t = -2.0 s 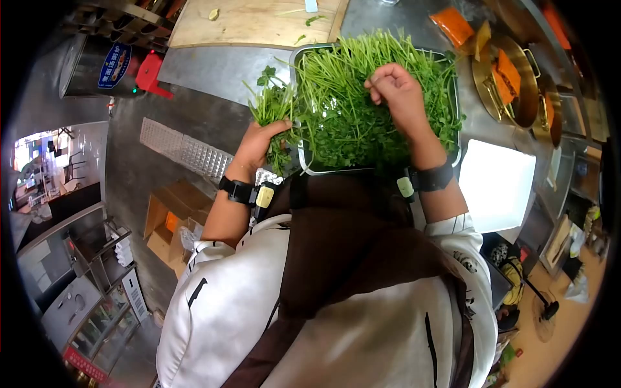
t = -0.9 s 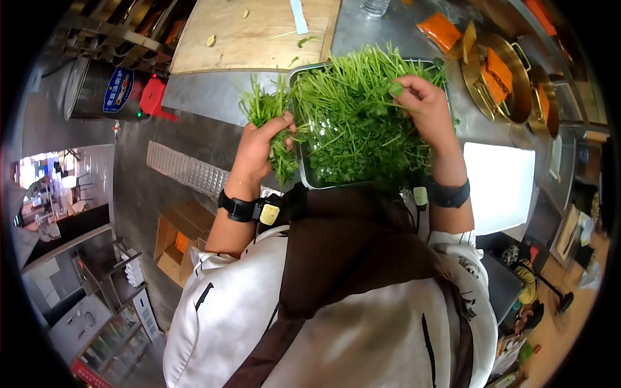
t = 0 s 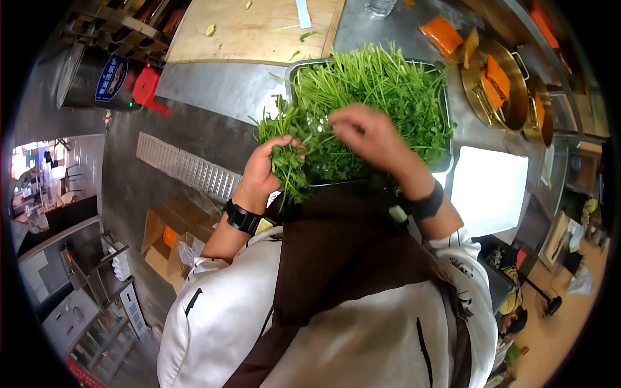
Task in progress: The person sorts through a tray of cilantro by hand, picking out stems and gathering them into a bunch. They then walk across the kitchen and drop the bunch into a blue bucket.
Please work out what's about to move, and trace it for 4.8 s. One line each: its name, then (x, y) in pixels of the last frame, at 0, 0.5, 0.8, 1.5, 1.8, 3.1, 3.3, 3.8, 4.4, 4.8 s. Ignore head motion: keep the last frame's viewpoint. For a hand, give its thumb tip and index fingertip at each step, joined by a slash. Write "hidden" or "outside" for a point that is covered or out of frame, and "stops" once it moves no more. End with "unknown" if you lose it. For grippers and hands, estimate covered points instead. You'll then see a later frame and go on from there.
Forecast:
bunch of cilantro: (285, 147) (269, 144) (276, 137) (270, 142) (268, 144) (260, 135) (260, 133) (252, 122) (250, 118) (243, 126)
left hand: (287, 135)/(292, 139) (270, 127)/(271, 131) (279, 121)/(286, 124) (272, 131)/(268, 142) (271, 132)/(273, 137) (247, 121)/(256, 114) (245, 117)/(254, 114) (234, 105)/(247, 96) (232, 100)/(244, 89) (226, 110)/(237, 101)
right hand: (340, 128)/(334, 119) (377, 62)/(374, 64) (406, 61)/(402, 56) (343, 115)/(340, 109) (353, 98)/(353, 91) (317, 157)/(319, 153) (324, 160)/(320, 141) (347, 116)/(344, 115) (361, 104)/(362, 101) (350, 86)/(350, 89)

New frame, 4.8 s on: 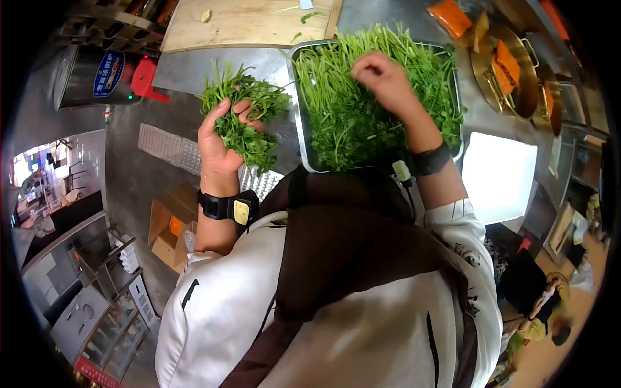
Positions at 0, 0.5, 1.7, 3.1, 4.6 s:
bunch of cilantro: (243, 114) (248, 116) (255, 117) (266, 115) (245, 121)
left hand: (224, 98)/(234, 88) (236, 98)/(247, 87) (252, 99)/(262, 90) (269, 110)/(281, 114) (226, 116)/(231, 107)
right hand: (357, 68)/(356, 71) (347, 99)/(336, 87) (350, 103)/(351, 92) (399, 62)/(399, 52) (372, 83)/(367, 81)

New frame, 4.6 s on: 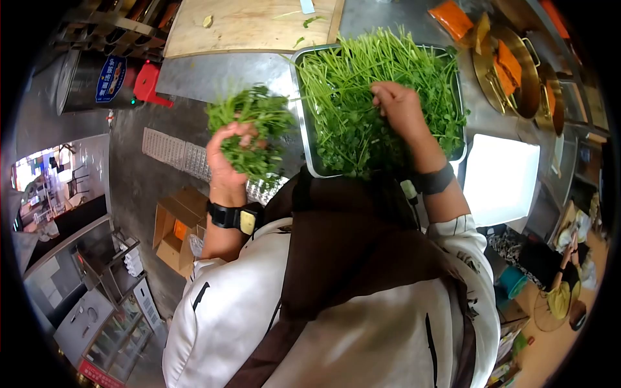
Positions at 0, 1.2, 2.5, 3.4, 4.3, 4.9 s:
bunch of cilantro: (250, 128) (254, 118) (287, 129) (335, 135) (278, 128) (321, 138)
left hand: (232, 123)/(236, 114) (234, 107)/(241, 88) (292, 120)/(297, 102) (351, 132)/(358, 114) (261, 109)/(275, 102) (320, 124)/(331, 124)
right hand: (375, 88)/(371, 86) (333, 158)/(320, 139) (409, 119)/(408, 106) (380, 119)/(375, 108) (443, 97)/(427, 94) (361, 182)/(347, 144)

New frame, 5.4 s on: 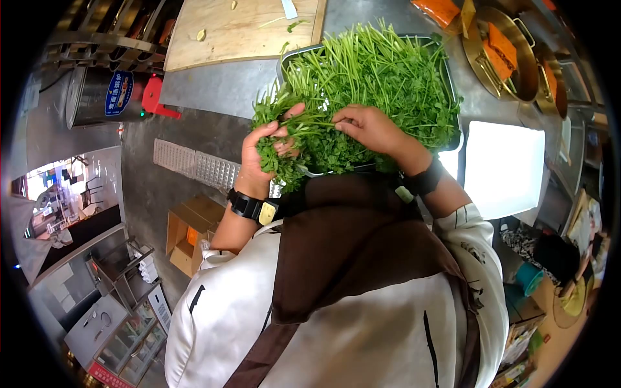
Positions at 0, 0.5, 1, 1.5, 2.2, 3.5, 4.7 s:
bunch of cilantro: (279, 134) (264, 134) (232, 137) (233, 145) (274, 145) (231, 135) (252, 133)
left hand: (274, 121)/(300, 107) (254, 129)/(261, 122) (208, 130)/(216, 122) (224, 134)/(232, 127) (285, 138)/(297, 128) (221, 136)/(227, 124) (255, 122)/(260, 116)
right hand: (340, 124)/(338, 119) (371, 91)/(371, 94) (329, 142)/(326, 135) (317, 132)/(320, 131) (308, 165)/(298, 157) (316, 71)/(314, 67) (306, 66)/(306, 62)

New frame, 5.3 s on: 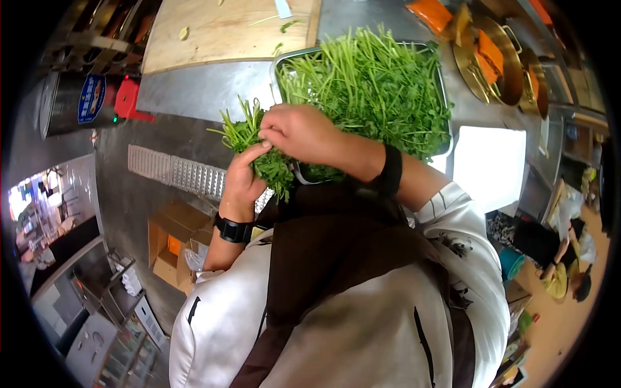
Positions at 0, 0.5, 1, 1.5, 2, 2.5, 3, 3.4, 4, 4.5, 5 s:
bunch of cilantro: (258, 147) (268, 143) (269, 146) (267, 146) (272, 143) (265, 147) (256, 141) (251, 144) (264, 146) (281, 150) (268, 143)
left hand: (268, 140)/(274, 127) (268, 130)/(273, 126) (272, 132)/(277, 126) (271, 134)/(275, 129) (280, 128)/(288, 125) (271, 133)/(277, 128) (259, 128)/(264, 122) (254, 131)/(261, 126) (269, 133)/(277, 128) (284, 131)/(291, 129) (256, 123)/(264, 123)
right hand: (267, 130)/(269, 129) (372, 79)/(373, 80) (385, 73)/(386, 73) (344, 89)/(339, 82) (363, 87)/(364, 82) (351, 81)/(351, 80) (338, 129)/(334, 122) (343, 116)/(345, 115) (358, 100)/(358, 102) (317, 156)/(310, 145) (422, 84)/(436, 73)

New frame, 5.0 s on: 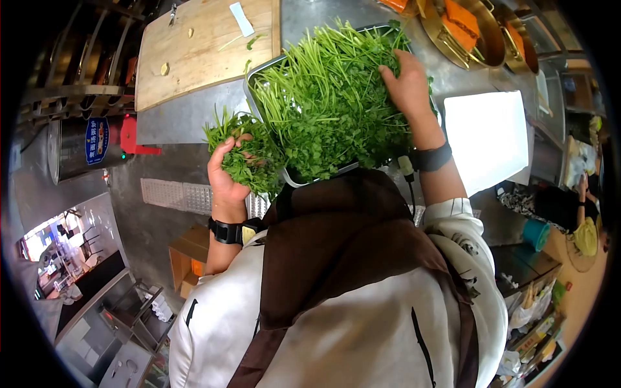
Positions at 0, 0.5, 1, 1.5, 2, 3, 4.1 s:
bunch of cilantro: (243, 152) (238, 154) (245, 153) (248, 157) (249, 154) (264, 151) (300, 146)
left hand: (228, 136)/(236, 136) (218, 137)/(225, 129) (228, 135)/(235, 137) (231, 138)/(238, 140) (235, 136)/(242, 134) (262, 134)/(268, 129) (302, 130)/(307, 124)
right hand: (385, 64)/(397, 49) (417, 76)/(421, 65) (403, 71)/(411, 63) (385, 92)/(380, 65) (414, 82)/(419, 70) (379, 83)/(379, 79) (384, 103)/(391, 84)

